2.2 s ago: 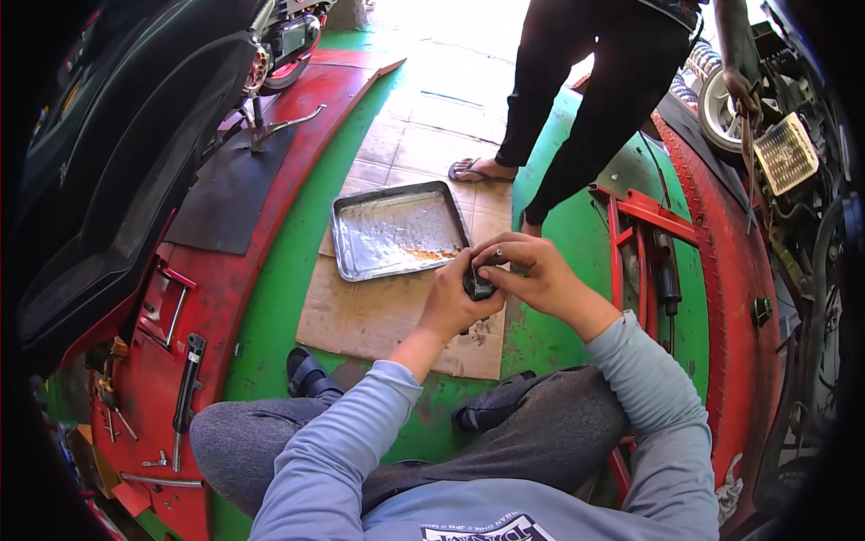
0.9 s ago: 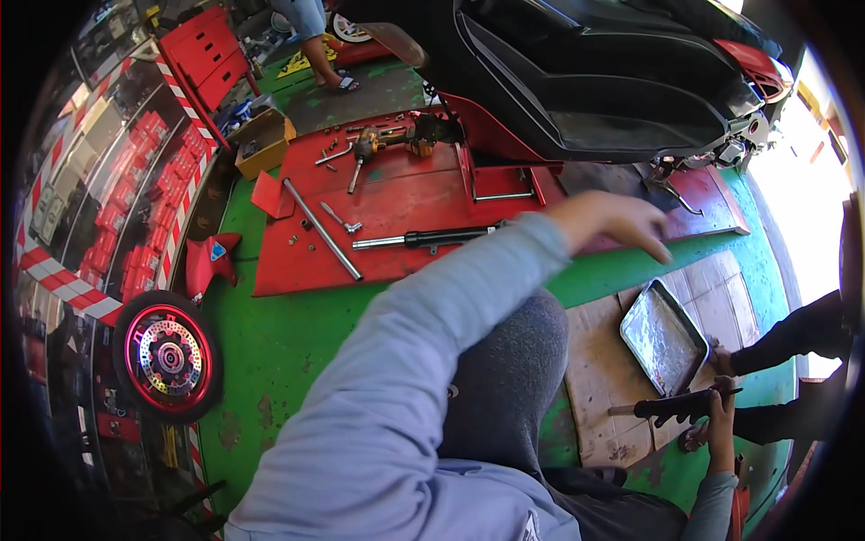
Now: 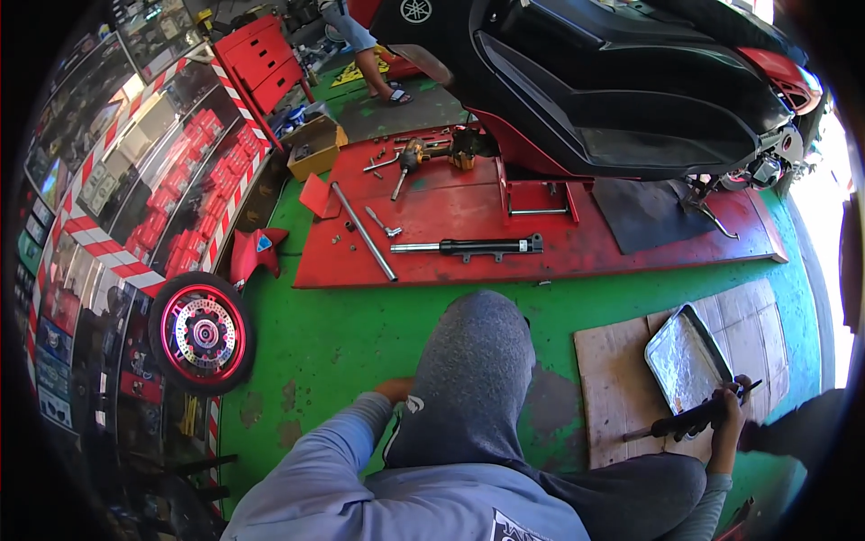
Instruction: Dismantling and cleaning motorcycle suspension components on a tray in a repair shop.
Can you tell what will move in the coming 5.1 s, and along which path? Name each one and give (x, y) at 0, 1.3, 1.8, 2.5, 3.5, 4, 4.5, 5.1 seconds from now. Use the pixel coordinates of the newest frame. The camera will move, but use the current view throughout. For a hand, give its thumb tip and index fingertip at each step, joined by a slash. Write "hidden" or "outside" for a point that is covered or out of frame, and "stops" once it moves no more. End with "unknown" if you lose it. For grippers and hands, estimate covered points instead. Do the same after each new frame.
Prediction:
dark fork leg with chrome tube: (689, 419) (701, 381) (708, 389) (719, 387) (716, 390) (709, 388) (705, 391) (690, 402)
thin dark hex bit: (750, 387) (738, 366) (736, 380) (742, 382) hidden hidden hidden (754, 398)
left hand: (418, 381)/(417, 381) (505, 243)/(503, 243) (620, 351)/(625, 332) (589, 343)/(591, 324) (600, 340)/(601, 323) (601, 341)/(601, 321) (603, 338)/(601, 318) (613, 345)/(610, 323)
right hand: (730, 392)/(734, 379) (715, 374)/(718, 369) (718, 383)/(718, 379) (769, 395)/(724, 372) (759, 385)/(719, 392) (761, 383)/(726, 393) (763, 387)/(736, 404) (752, 384)/(737, 404)

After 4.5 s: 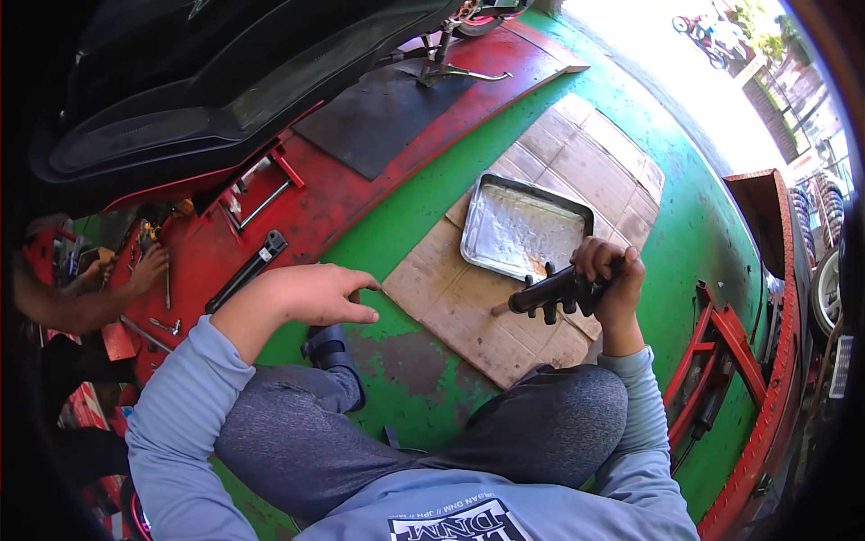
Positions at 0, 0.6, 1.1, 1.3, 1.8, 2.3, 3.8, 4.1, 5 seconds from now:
dark fork leg with chrome tube: (551, 291) (548, 296) (551, 293) (545, 292) (548, 291) (552, 294) (537, 304) (541, 300) (547, 296)
black and orange impact wrench: (155, 230) (155, 230) (155, 230) (155, 230) (155, 230) (155, 230) (228, 224) (274, 94) (469, 302)
steel socket extension: hidden hidden (62, 350) (62, 350) (62, 350) hidden (173, 321) (204, 143) (473, 290)
thin dark hex bit: hidden (632, 251) (633, 249) (625, 246) (621, 237) (621, 245) (609, 260) (606, 249) (615, 243)
left hand: (374, 320)/(370, 286) (393, 316)/(387, 282) (322, 263)/(323, 220) (250, 272)/(259, 237) unknown
right hand: (635, 248)/(607, 279) (619, 239)/(612, 267) (612, 237)/(608, 263) (605, 234)/(602, 260) (602, 227)/(597, 248) (596, 234)/(594, 255) (565, 268)/(572, 262) (562, 261)/(568, 255) (576, 246)/(579, 246)

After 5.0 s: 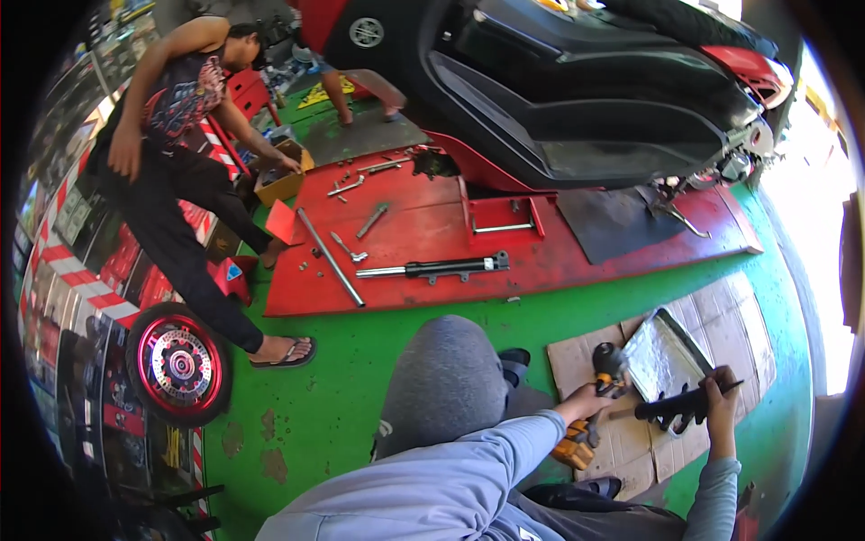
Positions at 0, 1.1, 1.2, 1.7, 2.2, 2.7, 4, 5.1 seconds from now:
dark fork leg with chrome tube: (672, 407) (671, 401) (671, 402) (678, 401) (680, 401) (687, 395) (692, 379) (679, 397)
black and orange impact wrench: (595, 399) (559, 408) (557, 408) (571, 403) (626, 395) stops
steel socket extension: (610, 388) (557, 417) (555, 418) (570, 425) (586, 433) (559, 436) (573, 432) (573, 432)
left hand: (610, 401)/(606, 398) (562, 427)/(548, 419) (559, 425)/(544, 417) (545, 422)/(526, 415) (579, 437)/(571, 429) (557, 446)/(555, 438) (646, 318)/(631, 313) (658, 378)/(672, 364)

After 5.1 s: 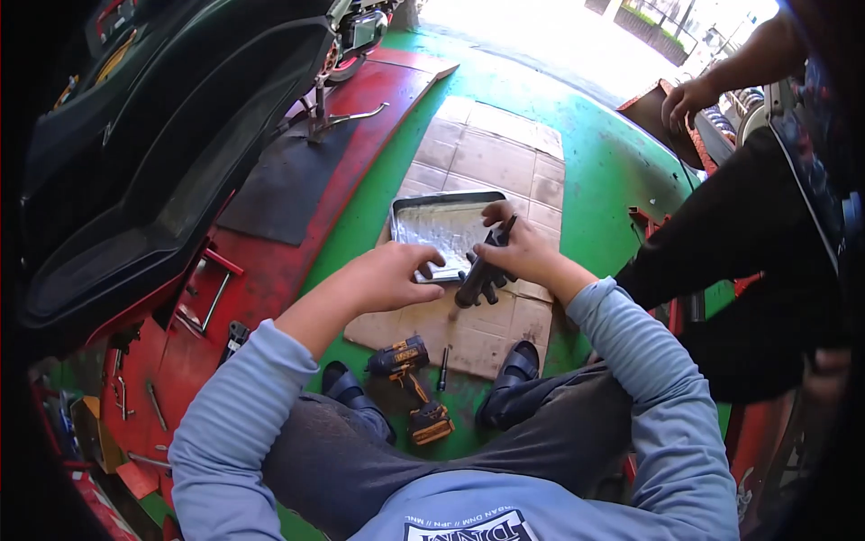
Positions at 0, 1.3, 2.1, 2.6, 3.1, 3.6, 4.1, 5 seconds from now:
dark fork leg with chrome tube: (481, 275) (490, 272) (507, 276) (519, 285) (516, 288) stops
steel socket extension: (443, 368) hidden hidden (572, 225) (585, 204) (545, 247) (547, 248) (559, 235)
thin dark hex bit: (507, 227) (503, 219) (523, 240) (530, 245) (529, 249) stops
left hand: (437, 298)/(439, 267) (512, 221)/(504, 228) (533, 242)/(528, 243) (534, 256)/(528, 251) (532, 260)/(525, 256) stops
right hand: (479, 255)/(484, 219) (463, 370)/(457, 363) (523, 368)/(519, 356) (588, 266)/(590, 258) (587, 253)/(591, 246) (570, 260)/(573, 249) (575, 253)/(578, 246) (570, 264)/(577, 265)

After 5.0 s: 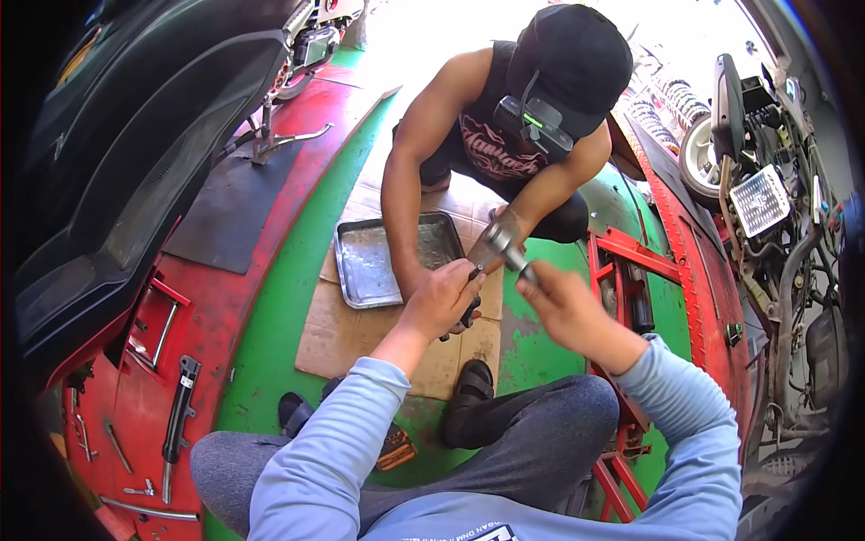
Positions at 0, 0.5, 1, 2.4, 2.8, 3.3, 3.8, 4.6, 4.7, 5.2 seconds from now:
dark fork leg with chrome tube: (465, 314) (466, 314) (465, 312) (448, 304) stops
black and orange impact wrench: (383, 433) (383, 433) (383, 433) (376, 412) (476, 380) hidden (764, 211) (512, 171) (503, 197) (534, 254)
steel socket extension: (515, 258) (510, 269) (523, 229) (485, 247) stops
left hand: (480, 277)/(472, 276) (481, 279)/(474, 278) (479, 280)/(471, 278) (384, 284)/(392, 235) (441, 272)/(453, 209) (641, 178)/(599, 119) (581, 146)/(565, 118) (634, 145)/(567, 76) (641, 143)/(571, 68) (634, 151)/(565, 72)
right hand: (525, 285)/(531, 285) (527, 283)/(531, 287) (493, 244)/(477, 247) (355, 413)/(359, 410) (479, 411)/(464, 354) (625, 214)/(620, 162) (601, 210)/(611, 179) (590, 207)/(572, 165) (590, 208)/(572, 163) (594, 215)/(594, 186)

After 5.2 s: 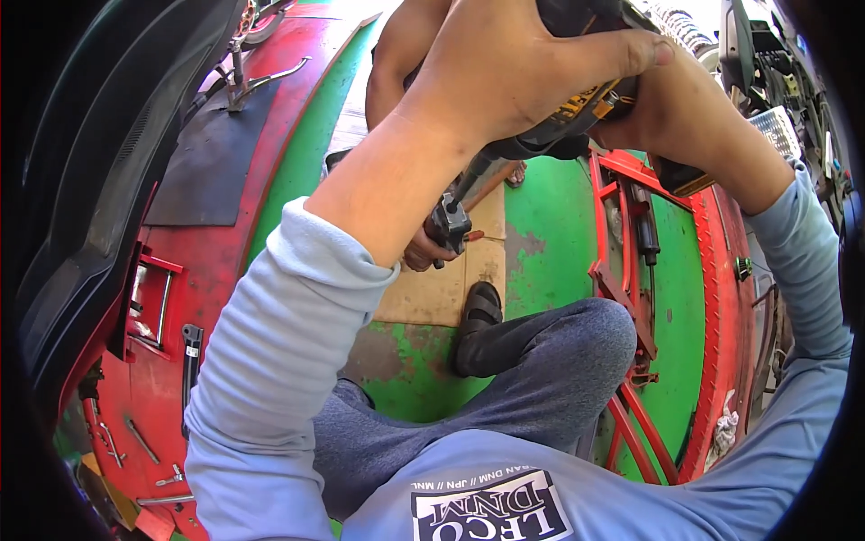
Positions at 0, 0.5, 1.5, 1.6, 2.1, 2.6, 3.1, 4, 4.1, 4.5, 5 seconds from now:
dark fork leg with chrome tube: (443, 227) (443, 227) (443, 227) (443, 227) (443, 227) (443, 227) (443, 227) (443, 227) (443, 227) (443, 227) (433, 208)
black and orange impact wrench: (595, 95) (589, 111) (619, 117) (615, 111) (649, 106) (636, 221) hidden hidden hidden hidden hidden
steel socket extension: (474, 172) (474, 172) (504, 181) (503, 177) (493, 163) (462, 130) (361, 323) (429, 313) (436, 316) (481, 332) (481, 332)
thin dark hex bit: (457, 195) (457, 195) hidden hidden hidden (465, 184) hidden hidden hidden (474, 300) (474, 300)
left hand: (661, 40)/outside (687, 62)/outside (498, 207)/(489, 187) (497, 191)/(491, 181) (483, 192)/(480, 190) (468, 175)/(468, 175) (328, 340)/(326, 334) (424, 301)/(417, 301) (452, 296)/(443, 294) (442, 218)/(478, 156) (432, 222)/(437, 192)
right hand: (606, 120)/(604, 90) (606, 121)/(593, 64) (619, 160)/(638, 120) (619, 163)/(635, 120) (650, 152)/(667, 110) (614, 225)/(623, 204) (534, 342)/(529, 342) (525, 347)/(528, 349) (523, 341)/(528, 344) (504, 327)/(511, 333) (506, 370)/(514, 374)

